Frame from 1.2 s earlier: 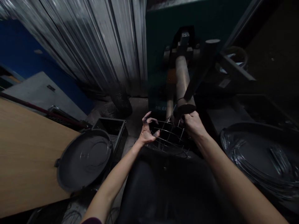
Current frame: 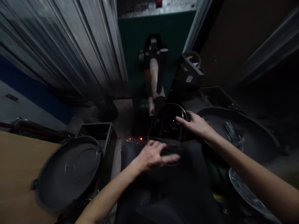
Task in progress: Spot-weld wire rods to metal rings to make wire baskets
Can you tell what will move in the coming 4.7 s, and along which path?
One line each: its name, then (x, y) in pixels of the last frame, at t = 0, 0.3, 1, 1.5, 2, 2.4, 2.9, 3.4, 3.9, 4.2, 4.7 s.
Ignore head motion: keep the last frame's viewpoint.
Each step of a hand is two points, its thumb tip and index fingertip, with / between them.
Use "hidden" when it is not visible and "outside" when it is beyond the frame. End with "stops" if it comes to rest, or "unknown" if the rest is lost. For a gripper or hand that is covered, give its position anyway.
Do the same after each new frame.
round wire basket with arched handle: (164, 144) (181, 187) (164, 165) (164, 167) (165, 165) (163, 166) (160, 169) (164, 162) (161, 139) (156, 126) (157, 127)
curved wire rod: (171, 106) (185, 122) (163, 136) (152, 131) (169, 137) (163, 135) (161, 147) (167, 134) (165, 112) (159, 113) hidden
left hand: (165, 161)/(179, 156) (163, 155)/(153, 127) (170, 149)/(169, 147) (156, 138)/(147, 125) (165, 140)/(168, 138) (165, 138)/(164, 139) (162, 134)/(166, 135) (155, 168)/(159, 153) (156, 142)/(152, 125) (152, 131)/(146, 116) (151, 125)/(145, 110)
right hand: (176, 117)/(181, 116) (209, 138)/(205, 135) (150, 129)/(148, 129) (153, 126)/(151, 124) (162, 123)/(156, 119) (167, 148)/(162, 147) (159, 172)/(156, 171) (161, 144)/(165, 143) (158, 120)/(163, 120) (154, 109)/(160, 109) (153, 107)/(159, 107)

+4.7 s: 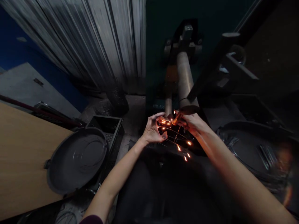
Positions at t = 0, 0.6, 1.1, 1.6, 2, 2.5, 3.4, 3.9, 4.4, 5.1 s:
round wire basket with arched handle: (174, 136) (171, 136) (168, 135) (169, 134) (175, 158) (178, 179) outside outside outside (184, 217)
curved wire rod: hidden hidden hidden hidden (192, 129) (195, 155) (185, 170) (176, 155) (173, 141) (175, 122)
left hand: (165, 132)/(162, 113) (160, 131)/(153, 113) (160, 131)/(153, 116) (160, 129)/(153, 116) (159, 162)/(162, 135) (172, 167)/(172, 172) (167, 171)/(167, 163) (161, 159)/(166, 150) (164, 145)/(168, 140) (167, 125)/(167, 124)

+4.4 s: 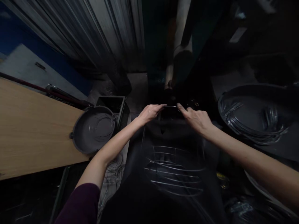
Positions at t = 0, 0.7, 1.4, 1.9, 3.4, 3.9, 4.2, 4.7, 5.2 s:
round wire basket with arched handle: (174, 172) (175, 155) (176, 155) (172, 151) (167, 132) (169, 132) (162, 135) (173, 146) (160, 117)
curved wire rod: (171, 106) (173, 86) (174, 87) (171, 86) (198, 95) (187, 97) (203, 99) (205, 104) (184, 100)
left hand: (163, 110)/(167, 106) (164, 89)/(165, 89) (163, 89)/(163, 91) (159, 88)/(161, 90) (141, 127)/(148, 126) (145, 121)/(151, 125) (151, 122)/(155, 123) (152, 132)/(159, 132) (146, 109)/(147, 110)
right hand: (187, 115)/(178, 105) (188, 93)/(181, 86) (186, 91)/(184, 90) (182, 89)/(183, 92) (226, 122)/(218, 117) (214, 130)/(208, 127) (223, 139)/(217, 133) (258, 169)/(252, 172) (245, 146)/(242, 145)

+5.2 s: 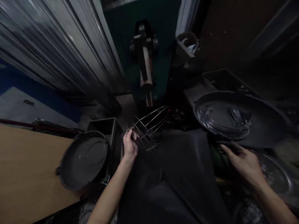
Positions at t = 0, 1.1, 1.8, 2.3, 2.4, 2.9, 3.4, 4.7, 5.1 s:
round wire basket with arched handle: (146, 133) (132, 124) (132, 122) (133, 123) (133, 122) (131, 119) (141, 133) (134, 125) (131, 124)
curved wire rod: (161, 115) (152, 111) (151, 110) (151, 110) (150, 109) (147, 107) hidden (156, 117) (153, 115)
left hand: (132, 128)/(134, 129) (121, 121)/(128, 125) (122, 116)/(128, 121) (121, 114)/(127, 119) (121, 114)/(126, 118) (119, 115)/(125, 119) (125, 135)/(129, 134) (122, 123)/(127, 125) (119, 123)/(124, 124)
right hand: (220, 145)/(220, 145) (150, 112)/(155, 113) (149, 109)/(154, 110) (151, 110)/(155, 111) (154, 112)/(157, 112) (143, 123)/(146, 123) (152, 133)/(156, 133) (245, 169)/(250, 172) (244, 159)/(255, 165)

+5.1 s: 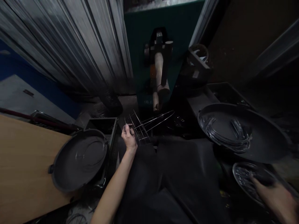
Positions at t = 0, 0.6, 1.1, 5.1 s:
round wire basket with arched handle: (139, 126) (137, 126) (137, 124) (109, 135)
left hand: (127, 124)/(130, 126) (126, 121)/(130, 124) (127, 118)/(131, 120) (97, 135)/(102, 133)
right hand: (248, 172)/(259, 179) (163, 116)/(165, 117) (160, 115)/(164, 116) (163, 146)/(159, 132)

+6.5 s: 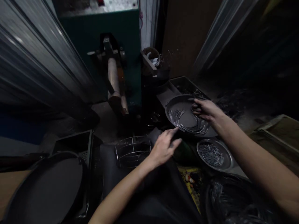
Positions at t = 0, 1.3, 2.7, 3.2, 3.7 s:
round wire basket frame: (134, 151) (128, 133) (125, 122) (128, 125) (128, 125)
curved wire rod: (186, 112) (131, 116) (131, 113) (135, 116) (135, 116)
left hand: (182, 140)/(181, 128) (126, 136)/(114, 121) (121, 130)/(112, 114) (122, 158)/(121, 150) (184, 132)/(182, 122)
right hand: (193, 100)/(194, 103) (123, 111)/(128, 111) (138, 100)/(139, 102) (186, 130)/(187, 128) (190, 100)/(191, 104)

